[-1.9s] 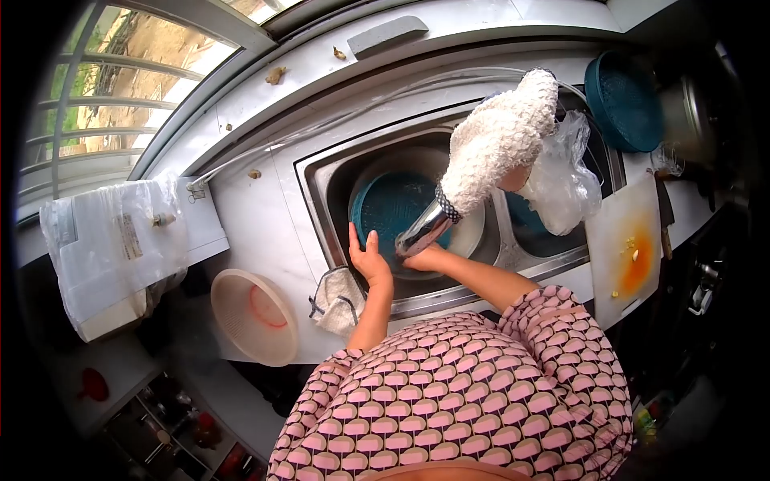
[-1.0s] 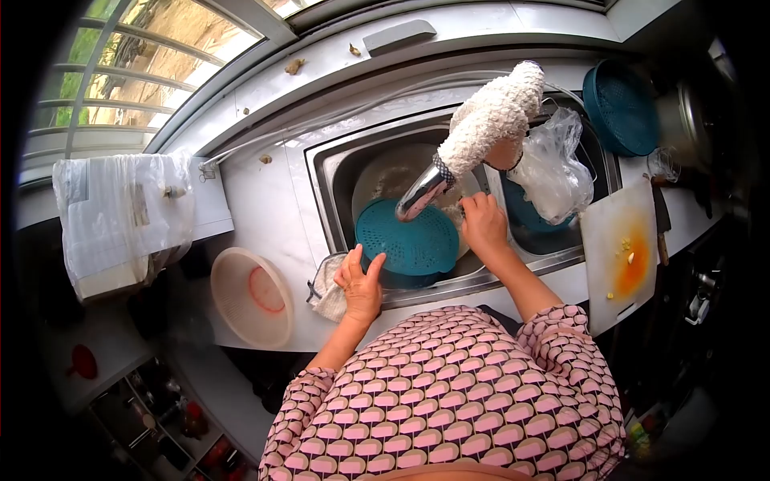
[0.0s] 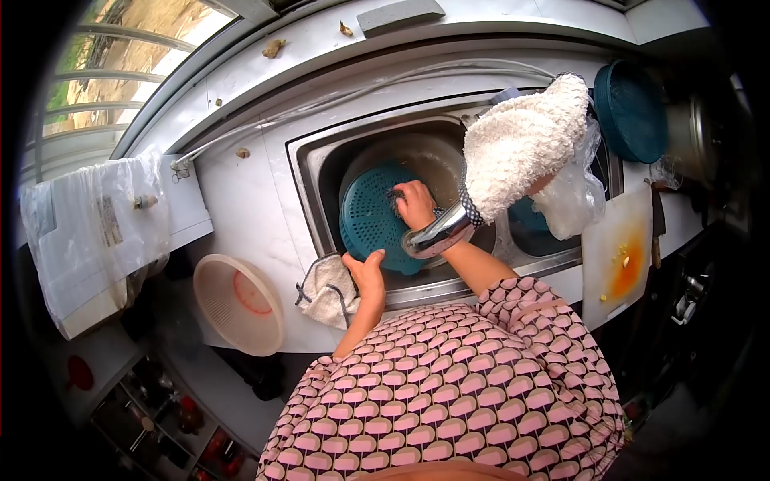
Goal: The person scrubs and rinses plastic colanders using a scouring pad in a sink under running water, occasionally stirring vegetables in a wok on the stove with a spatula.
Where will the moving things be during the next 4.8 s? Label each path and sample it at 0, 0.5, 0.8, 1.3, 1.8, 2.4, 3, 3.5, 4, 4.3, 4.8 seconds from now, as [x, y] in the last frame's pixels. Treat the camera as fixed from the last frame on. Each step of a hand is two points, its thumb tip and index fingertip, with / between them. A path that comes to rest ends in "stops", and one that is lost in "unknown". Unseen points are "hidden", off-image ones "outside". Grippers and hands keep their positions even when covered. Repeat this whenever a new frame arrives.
teal plastic colander: [381, 219] [394, 232] [392, 232] [400, 239] [408, 222] [409, 225] [408, 227] [403, 235] [386, 227] [356, 245] [357, 230]
steel wool scouring pad: [395, 201] [363, 204] [362, 213] [361, 229] [359, 246] [365, 254] [370, 261] hidden hidden hidden hidden
left hand: [378, 251]/[351, 249] [370, 251]/[356, 245] [366, 246]/[354, 240] [366, 245]/[361, 238] [342, 231]/[360, 231] [351, 236]/[361, 233] [351, 238]/[362, 236] [346, 240]/[358, 234] [333, 241]/[332, 230] [301, 274]/[299, 258] [300, 281]/[306, 265]
right hand: [404, 199]/[402, 187] [373, 209]/[363, 200] [417, 197]/[413, 188] [402, 192]/[398, 182] [361, 252]/[354, 241] [356, 221]/[355, 216] [375, 259]/[366, 256] [406, 193]/[404, 186] [439, 215]/[439, 207] [449, 223]/[447, 215] [466, 245]/[463, 236]

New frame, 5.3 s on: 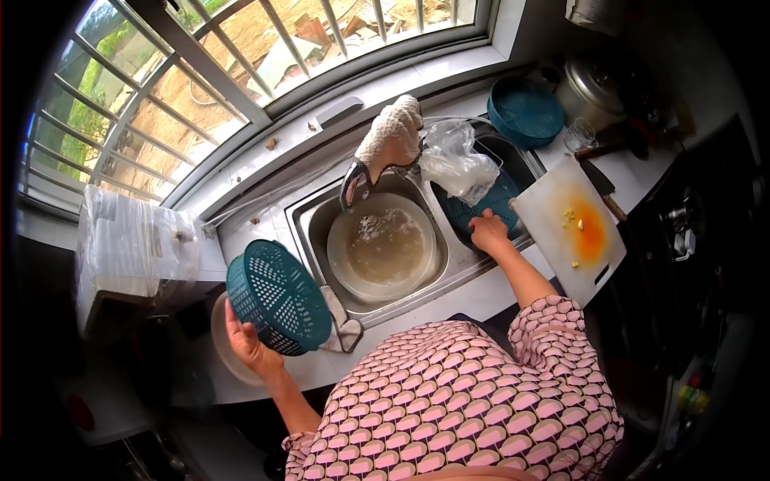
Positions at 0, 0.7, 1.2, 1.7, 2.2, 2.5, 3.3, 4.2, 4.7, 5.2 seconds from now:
teal plastic colander: [278, 297] [245, 340] stops
teal plastic colander: [484, 204] [470, 209] [448, 237] [357, 255] [354, 247] [355, 244] [373, 244] [371, 237] stops
left hand: [248, 320]/[233, 298] [275, 363]/[262, 347] [292, 343]/[276, 326] [331, 275]/[335, 276] [361, 269]/[324, 266] [364, 264]/[328, 264] [366, 276]/[342, 261] [362, 255]/[334, 246] [365, 253]/[341, 244] [361, 249]/[340, 238]
right hand: [473, 232]/[472, 225] [479, 221]/[472, 212] [479, 252]/[463, 242] [399, 308]/[387, 307] [397, 246]/[394, 235] [391, 257]/[389, 243] [384, 293]/[382, 285] [368, 284]/[366, 279] [398, 279]/[397, 279] [386, 238]/[386, 234]

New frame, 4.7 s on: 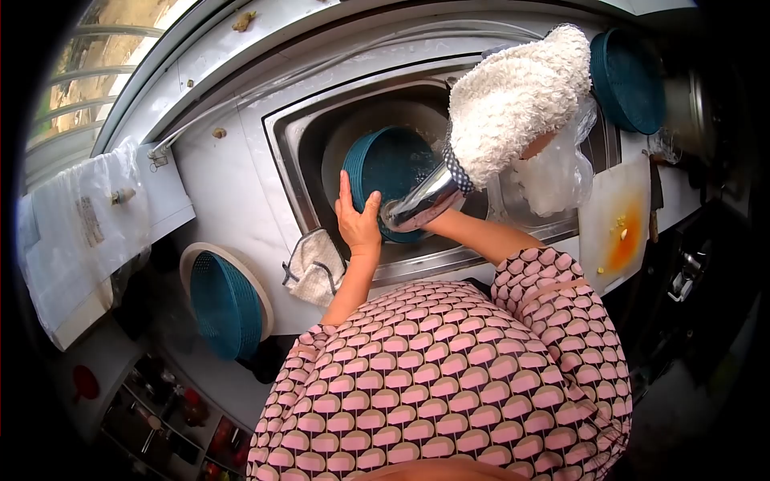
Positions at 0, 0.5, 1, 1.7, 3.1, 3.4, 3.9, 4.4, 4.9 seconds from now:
teal plastic colander: [391, 180] [392, 183] [388, 174] [405, 202] [402, 205] [390, 200] [387, 190] [380, 191] [388, 197]
steel wool scouring pad: hidden hidden [389, 235] hidden [356, 187] hidden hidden hidden [349, 189]
left hand: [379, 197]/[345, 176] [376, 195]/[345, 171] [374, 188]/[342, 166] [346, 211]/[356, 209] [354, 209]/[357, 208] [353, 203]/[337, 192] [373, 198]/[343, 170] [369, 190]/[339, 165] [350, 196]/[330, 189]
right hand: [410, 216]/[408, 213] [407, 167]/[407, 160] [379, 226]/[377, 219] [360, 211]/[364, 203] [363, 188]/[359, 177] [404, 176]/[406, 170] [405, 174]/[403, 162] [394, 225]/[397, 217] [345, 197]/[344, 188]

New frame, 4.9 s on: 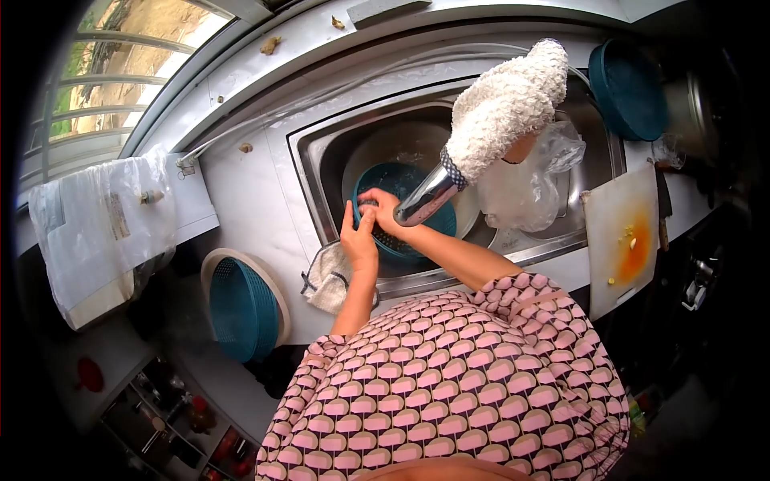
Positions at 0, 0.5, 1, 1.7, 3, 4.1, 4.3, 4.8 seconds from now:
teal plastic colander: [403, 210] [372, 203] [401, 221] [384, 214] [408, 221] [388, 212] stops
steel wool scouring pad: [367, 203] [415, 202] [466, 201] hidden [367, 188] [401, 212] [407, 217] [390, 200]
left hand: [368, 209]/[349, 203] [370, 225]/[332, 200] [394, 255]/[402, 235] [371, 233]/[342, 232] [364, 228]/[359, 214] [362, 228]/[346, 211] [364, 233]/[346, 216] [370, 231]/[345, 214]
right hand: [363, 211]/[362, 202] [428, 192]/[428, 180] [468, 207]/[469, 192] [409, 228]/[409, 212] [375, 192]/[374, 181] [411, 232]/[411, 214] [415, 227]/[413, 212] [397, 201]/[396, 187]

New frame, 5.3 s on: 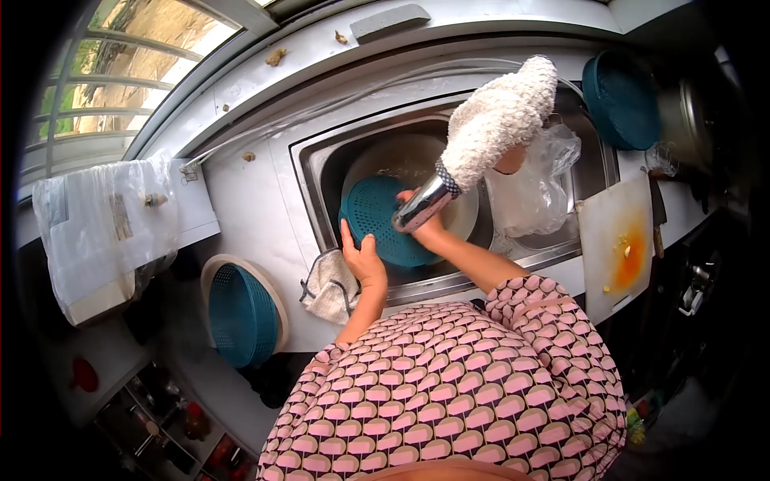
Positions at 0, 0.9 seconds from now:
right hand: [404, 206]/[404, 194] [422, 231]/[422, 223]

